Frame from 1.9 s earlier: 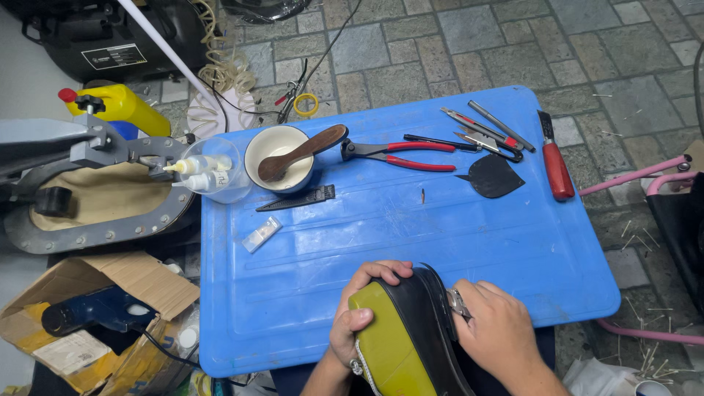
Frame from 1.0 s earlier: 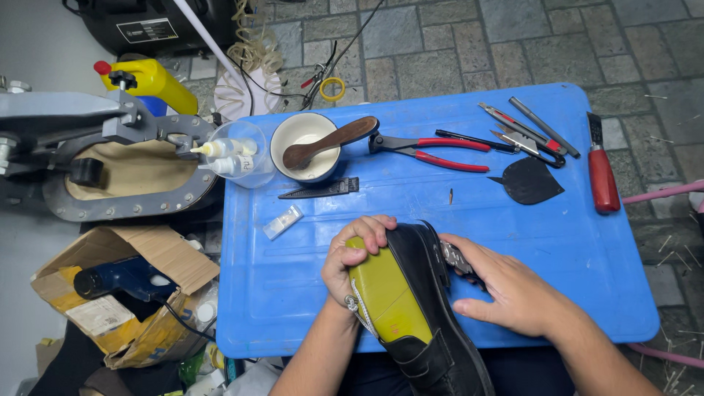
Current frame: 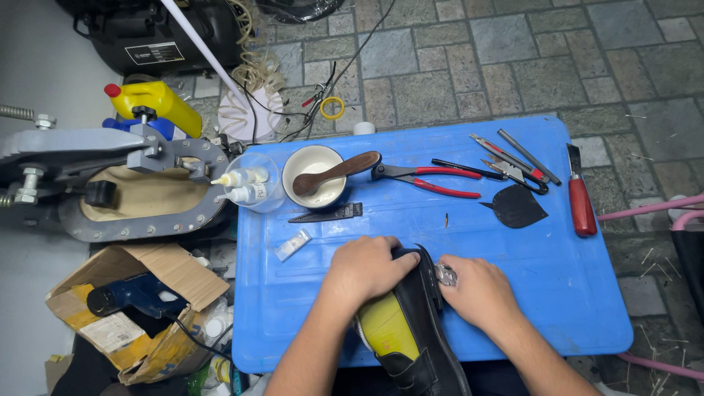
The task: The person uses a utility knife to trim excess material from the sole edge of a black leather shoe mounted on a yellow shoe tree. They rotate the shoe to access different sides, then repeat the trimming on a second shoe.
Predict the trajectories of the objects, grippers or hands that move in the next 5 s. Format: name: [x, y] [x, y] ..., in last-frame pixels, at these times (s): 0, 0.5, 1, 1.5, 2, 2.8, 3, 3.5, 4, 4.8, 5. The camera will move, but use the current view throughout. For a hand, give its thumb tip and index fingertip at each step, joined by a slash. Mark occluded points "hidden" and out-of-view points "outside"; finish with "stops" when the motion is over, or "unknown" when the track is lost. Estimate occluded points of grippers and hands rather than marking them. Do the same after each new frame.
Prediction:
black and red folding utility knife: [448, 276] [447, 279] [448, 284] [449, 286] [450, 288] [451, 291] [451, 293] [452, 297] [453, 302] stops
right hand: [434, 280]/[441, 272] [434, 278]/[450, 280] [441, 284]/[450, 282] [443, 285]/[449, 281] [444, 289]/[452, 285] [447, 294]/[454, 288] [447, 295]/[454, 290] [449, 301]/[455, 292] [450, 305]/[458, 296] stops

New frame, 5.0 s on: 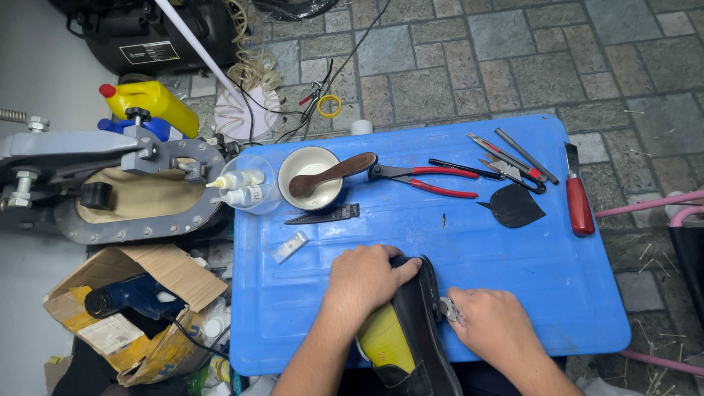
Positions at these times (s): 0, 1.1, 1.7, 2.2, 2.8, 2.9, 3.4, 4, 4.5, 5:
black and red folding utility knife: [452, 310] [453, 315] [454, 317] [459, 318] [461, 321] [461, 321] [462, 325] [465, 329] [466, 334] [514, 321]
right hand: [450, 313]/[457, 304] [452, 317]/[458, 309] [454, 318]/[458, 311] [456, 323]/[458, 308] [457, 323]/[461, 312] [457, 325]/[461, 313] [456, 323]/[465, 316] [456, 325]/[462, 315] [462, 330]/[472, 323] [479, 319]/[486, 297]

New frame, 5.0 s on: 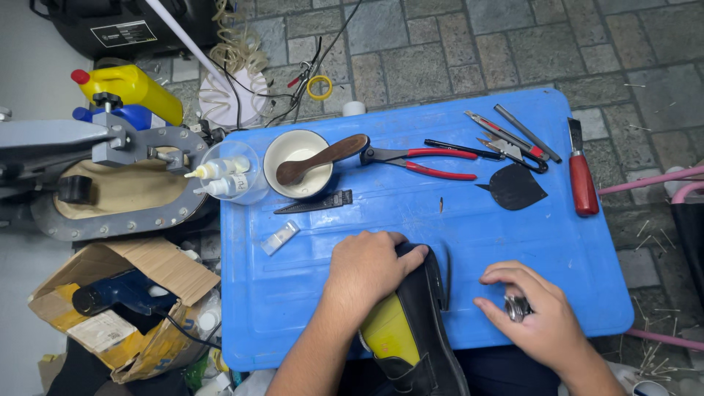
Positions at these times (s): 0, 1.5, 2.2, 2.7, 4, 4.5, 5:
black leather shoe on yellow last: [412, 326] [396, 344] [387, 340] [387, 336] [380, 333] [385, 329] [375, 324]
black and red folding utility knife: [517, 307] [489, 305] [437, 321] [433, 321] [498, 277] [500, 284] [500, 284]
thin black sole strip: [448, 277] [446, 308] [357, 332] [357, 303] [298, 283] stops
left hand: [428, 251]/[403, 250] [415, 318]/[410, 286] [393, 332]/[384, 323] [391, 315]/[383, 305] [318, 296]/[286, 284] [361, 364]/[336, 380] [385, 393]/[375, 331]
right hand: [481, 305]/[488, 283] [458, 318]/[452, 301] [423, 331]/[417, 328] [417, 330]/[423, 337] [462, 267]/[469, 244] [404, 304]/[400, 244] [405, 294]/[404, 240]

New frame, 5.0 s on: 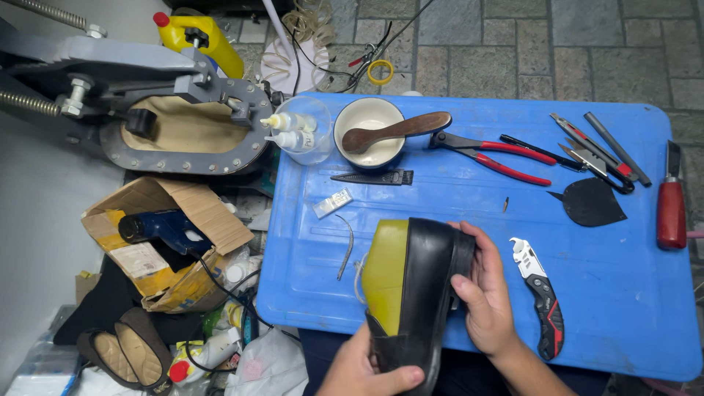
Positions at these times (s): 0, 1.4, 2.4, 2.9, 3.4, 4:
black leather shoe on yellow last: [418, 303] [403, 229] [407, 265] [397, 274] [397, 284] [392, 281]
left hand: [418, 372]/[411, 312] [359, 267]/[371, 219] [379, 297]/[383, 231] [343, 312]/[305, 234] [293, 249]/[297, 267] [297, 264]/[302, 259]
right hand: [458, 279]/[464, 226] [489, 276]/[497, 254] [488, 284]/[493, 239] [481, 278]/[491, 233] [503, 305]/[478, 237] [497, 287]/[480, 236]

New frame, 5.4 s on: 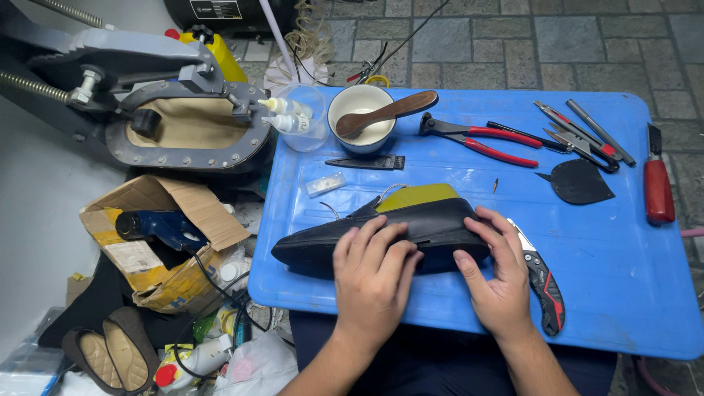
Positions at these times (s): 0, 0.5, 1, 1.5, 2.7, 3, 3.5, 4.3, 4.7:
black leather shoe on yellow last: [385, 233] [384, 235] [418, 269] [432, 267] [404, 228] [406, 224] [398, 219] [396, 211] [396, 207]
left hand: [419, 256]/[410, 243] [330, 269]/[303, 235] [410, 361]/[365, 361] [428, 356]/[390, 361] [364, 266]/[331, 247] [386, 263]/[343, 243] [349, 248]/[323, 233] [345, 241]/[346, 215] [371, 241]/[369, 203]
right hand: [456, 254]/[466, 222] [456, 253]/[470, 217] [483, 247]/[488, 221] [493, 248]/[495, 224] [448, 244]/[483, 197] [452, 235]/[485, 189] [442, 227]/[474, 176] [439, 229]/[460, 190] [440, 230]/[461, 190]

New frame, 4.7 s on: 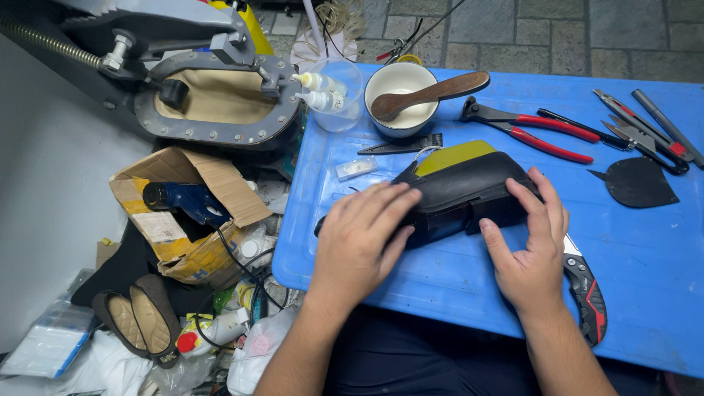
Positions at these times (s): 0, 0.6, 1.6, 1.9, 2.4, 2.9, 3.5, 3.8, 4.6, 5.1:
black leather shoe on yellow last: [438, 198] [449, 210] [480, 254] [485, 252] [492, 248] [490, 250] [487, 251] [486, 251] [484, 246] [484, 256]
black and red folding utility knife: [582, 288] [571, 253] [581, 270] [590, 269] [582, 266] [575, 269] [562, 277] [564, 275] [586, 273] [581, 300]
left hand: [409, 232]/[411, 191] [404, 274]/[381, 220] [459, 347]/[471, 310] [483, 347]/[498, 315] [510, 340]/[520, 312] [508, 341]/[518, 316] [506, 341]/[516, 316] [503, 340]/[512, 312] [481, 301]/[499, 282] [500, 278]/[509, 273]
right hand: [482, 225]/[510, 184] [533, 267]/[563, 229] [529, 322]/[538, 260] [516, 366]/[545, 260] [514, 363]/[545, 259] [518, 359]/[540, 262] [511, 363]/[539, 275] [511, 363]/[537, 274] [530, 295]/[529, 256] [535, 284]/[527, 254]

